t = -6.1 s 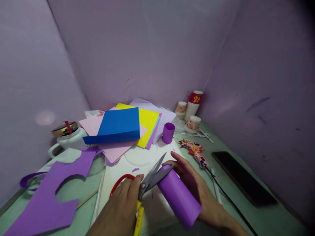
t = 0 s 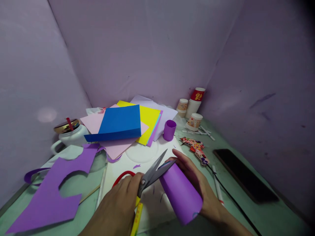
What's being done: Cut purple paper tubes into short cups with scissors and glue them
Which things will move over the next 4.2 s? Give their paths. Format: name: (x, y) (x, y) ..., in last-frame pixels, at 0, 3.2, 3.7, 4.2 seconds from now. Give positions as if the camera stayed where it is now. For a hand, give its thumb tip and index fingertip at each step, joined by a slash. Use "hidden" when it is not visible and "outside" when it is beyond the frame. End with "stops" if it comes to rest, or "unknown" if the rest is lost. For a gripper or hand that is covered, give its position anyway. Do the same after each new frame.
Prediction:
right hand: (176, 202)/(173, 153) (175, 208)/(173, 151) (176, 211)/(176, 151) (174, 211)/(177, 149)

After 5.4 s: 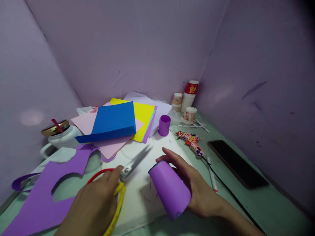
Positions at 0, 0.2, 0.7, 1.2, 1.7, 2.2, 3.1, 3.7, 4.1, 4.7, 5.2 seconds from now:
scissors with red and yellow handles: (122, 175) (108, 169) (110, 174) (111, 175) (111, 176) (113, 176) (108, 175) stops
long purple paper tube: (170, 188) (172, 185) (160, 174) (139, 191) (154, 155) (156, 157) (159, 173) (154, 171) (157, 173) (151, 167) (152, 166)
floral patterned glue gun: (190, 140) (190, 140) (190, 140) (190, 140) (190, 140) (190, 140) (190, 140) (190, 140) (189, 140) (203, 133) (200, 158)
left hand: (111, 188)/(120, 172) (101, 179)/(106, 168) (104, 184)/(106, 175) (104, 188)/(107, 180) (103, 190)/(107, 179) (104, 190)/(110, 177) (142, 166)/(147, 158) (142, 166)/(140, 158) (143, 169)/(143, 159) (134, 162)/(137, 156) (140, 165)/(133, 157)
right hand: (167, 202)/(163, 149) (171, 192)/(163, 153) (162, 161)/(163, 156) (146, 220)/(129, 166) (152, 160)/(151, 148) (152, 159)/(153, 152) (155, 190)/(161, 164) (206, 153)/(209, 159) (190, 147)/(198, 154) (205, 153)/(197, 144) (228, 197)/(206, 185)

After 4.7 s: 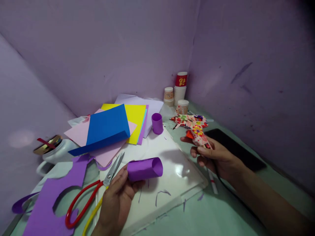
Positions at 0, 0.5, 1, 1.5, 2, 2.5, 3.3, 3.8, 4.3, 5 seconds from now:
long purple paper tube: (145, 169) (146, 168) (142, 163) (141, 164) (142, 164) (142, 163) (143, 164) (142, 164) (145, 171) (159, 182)
floral patterned glue gun: (194, 127) (189, 155) (178, 169) (170, 173) (169, 173) (170, 173) (169, 174) (170, 172) (192, 132) (179, 130)
left hand: (127, 168)/(131, 160) (133, 170)/(128, 162) (135, 173)/(123, 162) (145, 177)/(125, 165) (145, 177)/(127, 166) (143, 177)/(128, 166) (144, 178)/(128, 166) (143, 175)/(125, 165) (132, 175)/(126, 165) (145, 189)/(141, 173)
right hand: (195, 148)/(188, 139) (212, 195)/(195, 182) (188, 189)/(172, 170) (179, 192)/(162, 168) (176, 190)/(161, 169) (176, 188)/(163, 173) (177, 190)/(163, 173) (179, 189)/(164, 169) (190, 135)/(192, 137) (176, 139)/(177, 133)

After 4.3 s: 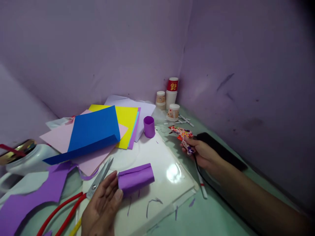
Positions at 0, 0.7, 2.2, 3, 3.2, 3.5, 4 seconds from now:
long purple paper tube: (136, 179) (151, 191) (163, 222) (141, 199) (135, 196) (139, 199) (138, 203)
floral patterned glue gun: (183, 136) (171, 134) (177, 137) (177, 137) (177, 137) (176, 135) (179, 139)
left hand: (120, 185)/(114, 173) (135, 201)/(131, 182) (146, 201)/(151, 191) (122, 189)/(124, 178) (116, 186)/(118, 176) (122, 189)/(123, 179) (121, 190)/(125, 181)
right hand: (181, 139)/(183, 141) (168, 143)/(169, 138) (161, 202)/(154, 183) (188, 137)/(186, 135) (187, 132)/(188, 136) (173, 136)/(177, 139) (182, 153)/(182, 153)

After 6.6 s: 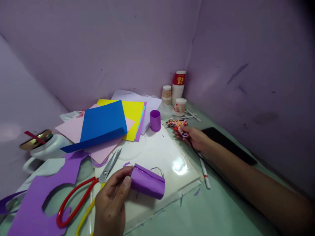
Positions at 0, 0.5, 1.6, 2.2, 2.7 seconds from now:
long purple paper tube: (148, 182) (150, 175) (159, 178) (158, 177) (161, 170)
left hand: (127, 177)/(126, 169) (133, 176)/(128, 165) (146, 184)/(142, 173) (132, 175)/(119, 159) (77, 170)/(71, 167)
right hand: (177, 124)/(174, 125) (156, 194)/(154, 151) (157, 190)/(155, 172) (159, 191)/(156, 176) (159, 179)/(157, 168)

